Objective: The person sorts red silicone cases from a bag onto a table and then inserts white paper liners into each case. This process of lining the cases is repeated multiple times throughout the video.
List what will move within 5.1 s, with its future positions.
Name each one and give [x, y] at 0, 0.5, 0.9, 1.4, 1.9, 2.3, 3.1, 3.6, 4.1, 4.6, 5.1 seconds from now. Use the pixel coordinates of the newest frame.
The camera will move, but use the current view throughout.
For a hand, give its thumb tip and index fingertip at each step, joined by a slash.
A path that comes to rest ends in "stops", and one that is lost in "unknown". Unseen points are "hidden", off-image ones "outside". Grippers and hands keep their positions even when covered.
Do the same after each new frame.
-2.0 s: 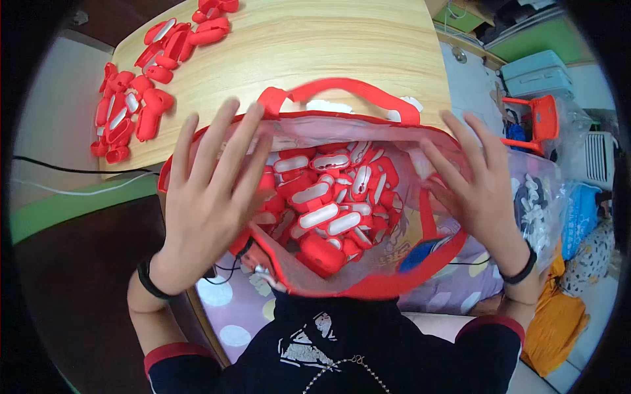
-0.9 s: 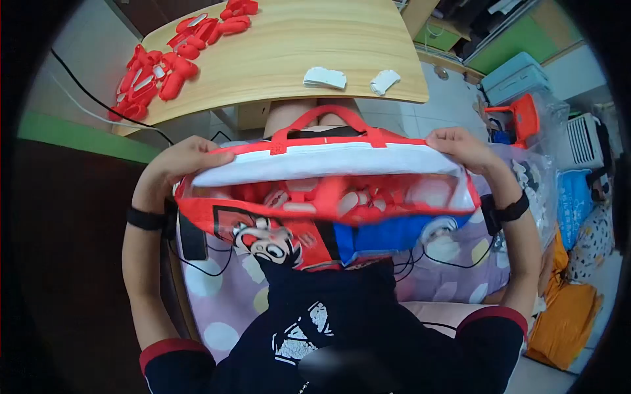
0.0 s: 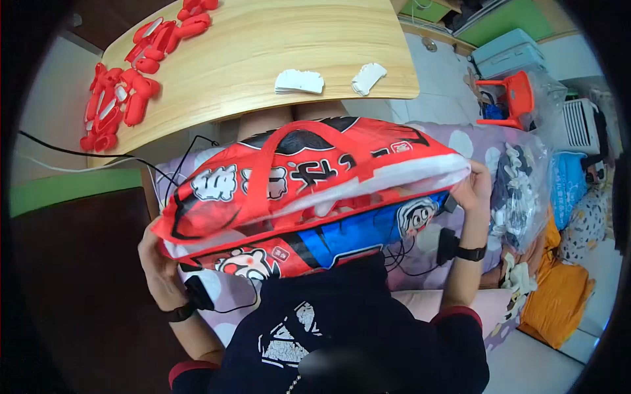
red cartoon tote bag: [315, 199] [304, 199] [307, 200] [312, 192] [305, 185] [309, 178] [304, 178] [311, 174] [312, 170] [311, 175] [297, 177]
left hand: [156, 221]/[167, 212] [156, 207]/[162, 210] [161, 179]/[176, 177] [208, 232]/[196, 215] [205, 234]/[196, 244] [306, 221]/[296, 205] [240, 248]/[225, 229] [194, 227]/[186, 222] [237, 226]/[226, 139] [230, 178]/[229, 153] [155, 117]/[137, 95]
right hand: [468, 161]/[454, 154] [437, 156]/[442, 158] [442, 130]/[435, 144] [442, 203]/[444, 182] [438, 191]/[446, 189] [381, 213]/[394, 189] [414, 191]/[409, 169] [443, 187]/[451, 163] [416, 194]/[393, 141] [364, 184]/[337, 138] [375, 86]/[356, 67]

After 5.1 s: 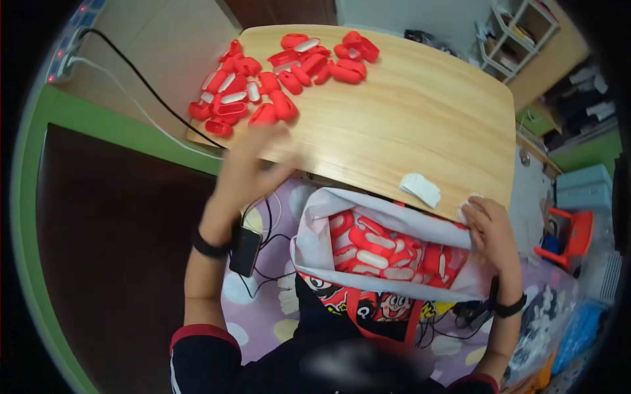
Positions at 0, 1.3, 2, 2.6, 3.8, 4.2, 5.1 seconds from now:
pile of red silicone cases: [271, 79] [289, 84] [328, 86] [332, 95] [359, 113] [350, 131] [350, 131]
red silicone case: hidden hidden hidden hidden hidden [306, 28] [399, 286]
left hand: [294, 163]/[284, 130] [239, 83]/[250, 67] [226, 39]/[222, 37] [254, 18]/[279, 21] [349, 48]/[341, 43] [308, 37]/[295, 21] [393, 301]/[411, 273]
right hand: [476, 227]/[471, 205] [351, 69]/[345, 55] [407, 81]/[407, 64] [503, 125]/[499, 106] [430, 201]/[433, 190] [426, 207]/[429, 203] [463, 219]/[466, 209]

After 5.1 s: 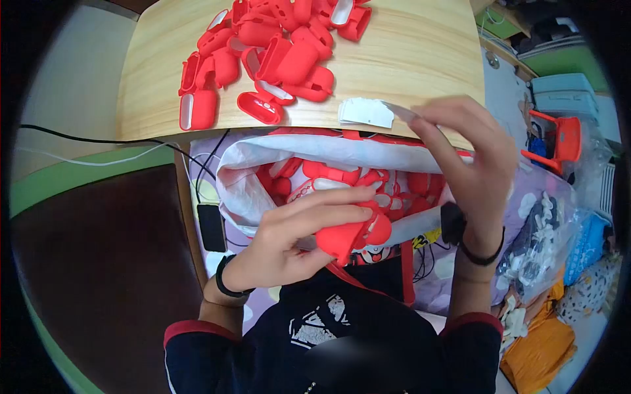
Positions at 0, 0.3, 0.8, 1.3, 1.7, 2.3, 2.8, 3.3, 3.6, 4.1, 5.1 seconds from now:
red silicone case: [352, 234] [325, 244] [327, 198] [323, 188] [319, 184] [345, 196] [353, 208] [338, 190] [339, 188] [333, 180] [329, 171]
white paper liner: [400, 112] [466, 160] [330, 230] [317, 220] [331, 198] hidden hidden hidden hidden hidden hidden
white paper liner: hidden hidden hidden hidden hidden [412, 108] [411, 101] [352, 195] [343, 197] [331, 191] [329, 178]
small stack of white liners: [436, 117] [436, 117] [436, 117] [436, 117] [436, 117] [413, 110] [414, 104] stops
left hand: [351, 254]/[362, 216] [317, 263]/[329, 180] [306, 201]/[360, 175] [303, 175]/[352, 165] [302, 175]/[344, 165] [350, 223]/[353, 174] [348, 213]/[356, 175] [348, 213]/[351, 159] [347, 213]/[346, 161] [342, 202]/[340, 158] [327, 184]/[324, 152]
right hand: [420, 127]/[422, 111] [456, 173]/[463, 154] [360, 260]/[344, 230] [338, 243]/[328, 217] [389, 208]/[376, 181] [425, 120]/[423, 113] [424, 108]/[424, 103] [362, 240]/[355, 218] [350, 234]/[347, 208] [338, 223]/[329, 195] [329, 219]/[322, 189]

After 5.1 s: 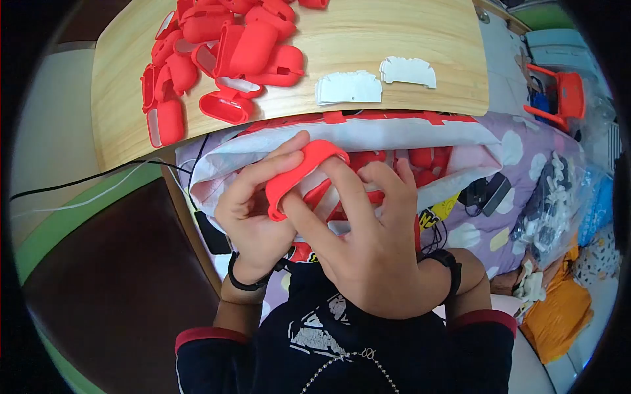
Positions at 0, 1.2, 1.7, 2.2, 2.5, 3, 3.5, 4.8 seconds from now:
red silicone case: [306, 175] [350, 181] hidden hidden hidden hidden hidden hidden
red silicone case: [229, 101] [229, 101] [192, 108] [258, 238] [284, 218] [288, 194] [276, 202] [284, 170]
white paper liner: hidden hidden [398, 67] [456, 46] [300, 232] [306, 195] [289, 202] hidden
left hand: [308, 189]/[296, 154] [208, 112]/[192, 81] [200, 139]/[172, 111] [209, 223]/[280, 173] [259, 174]/[333, 164] [265, 157]/[327, 149] [252, 162]/[308, 147] [309, 214]/[288, 160]
right hand: [316, 230]/[300, 199] [394, 222]/[385, 204] [412, 81]/[411, 69] [473, 59]/[475, 42] [321, 265]/[304, 246] [310, 239]/[293, 220] [327, 225]/[302, 211] [328, 241]/[308, 216]

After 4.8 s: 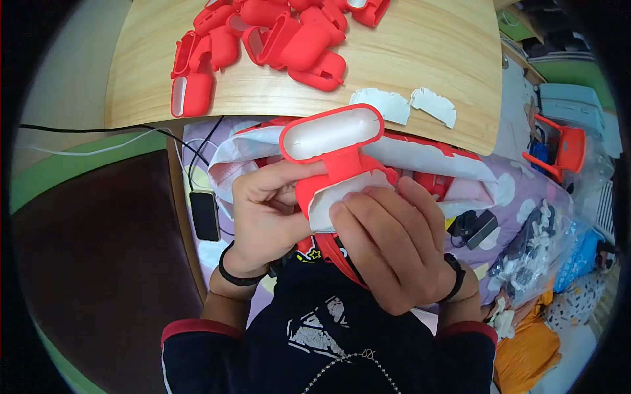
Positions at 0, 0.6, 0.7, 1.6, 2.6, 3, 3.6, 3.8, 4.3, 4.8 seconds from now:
red silicone case: [337, 165] [335, 150] [335, 150] [312, 204] [307, 204] [321, 190] [321, 190] hidden hidden hidden
red silicone case: hidden hidden hidden [295, 44] [295, 44] [295, 44] [266, 47] [283, 116] [355, 221] [330, 184]
white paper liner: [340, 200] [327, 177] [325, 177] hidden hidden hidden hidden hidden hidden hidden
white paper liner: hidden hidden hidden hidden hidden hidden [434, 102] [454, 104] [407, 147] [352, 201]
white paper liner: hidden hidden hidden hidden hidden hidden hidden hidden [381, 122] [343, 95]
left hand: [335, 212]/[328, 158] [330, 186]/[318, 144] [330, 190]/[320, 144] [287, 165]/[346, 169] [293, 189]/[317, 173] [317, 167]/[271, 107] [253, 65]/[239, 17] [278, 123]/[241, 56] [352, 224]/[364, 156] [317, 200]/[329, 141]
right hand: [350, 240]/[343, 212] [338, 217]/[337, 183] [338, 214]/[332, 185] [344, 232]/[329, 203] [345, 247]/[313, 227] [447, 122]/[450, 104] [448, 111]/[447, 108] [473, 109]/[472, 102] [419, 148]/[419, 130] [375, 236]/[374, 209]

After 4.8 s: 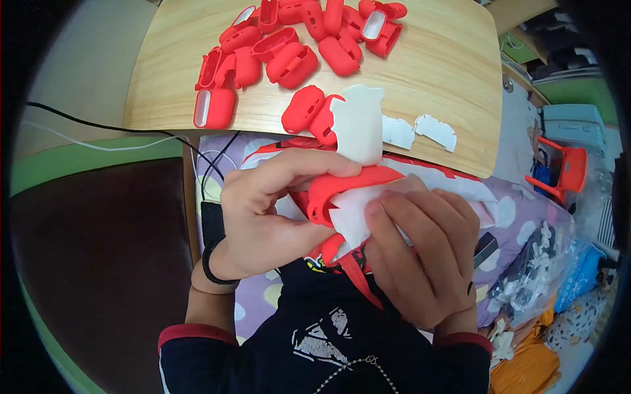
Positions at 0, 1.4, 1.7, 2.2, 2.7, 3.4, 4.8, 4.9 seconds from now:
red silicone case: [345, 197] [340, 163] [337, 160] [332, 158] [260, 212] [306, 198] [341, 187] [341, 187]
white paper liner: [363, 212] [348, 171] [343, 165] [338, 163] hidden hidden hidden hidden
white paper liner: [359, 123] [323, 108] [321, 105] [318, 106] [334, 208] [350, 235] hidden hidden
white paper liner: hidden hidden hidden hidden [383, 126] [384, 121] [356, 214] [354, 215]
left hand: [331, 211]/[346, 161] [331, 178]/[320, 140] [323, 173]/[320, 136] [324, 171]/[318, 135] [259, 208]/[305, 187] [262, 155]/[362, 175] [323, 152]/[396, 160] [326, 152]/[394, 158]
right hand: [381, 243]/[381, 218] [353, 221]/[338, 186] [347, 217]/[337, 179] [344, 227]/[328, 183] [387, 146]/[393, 133] [395, 131]/[395, 128] [368, 245]/[363, 231] [365, 244]/[359, 229]

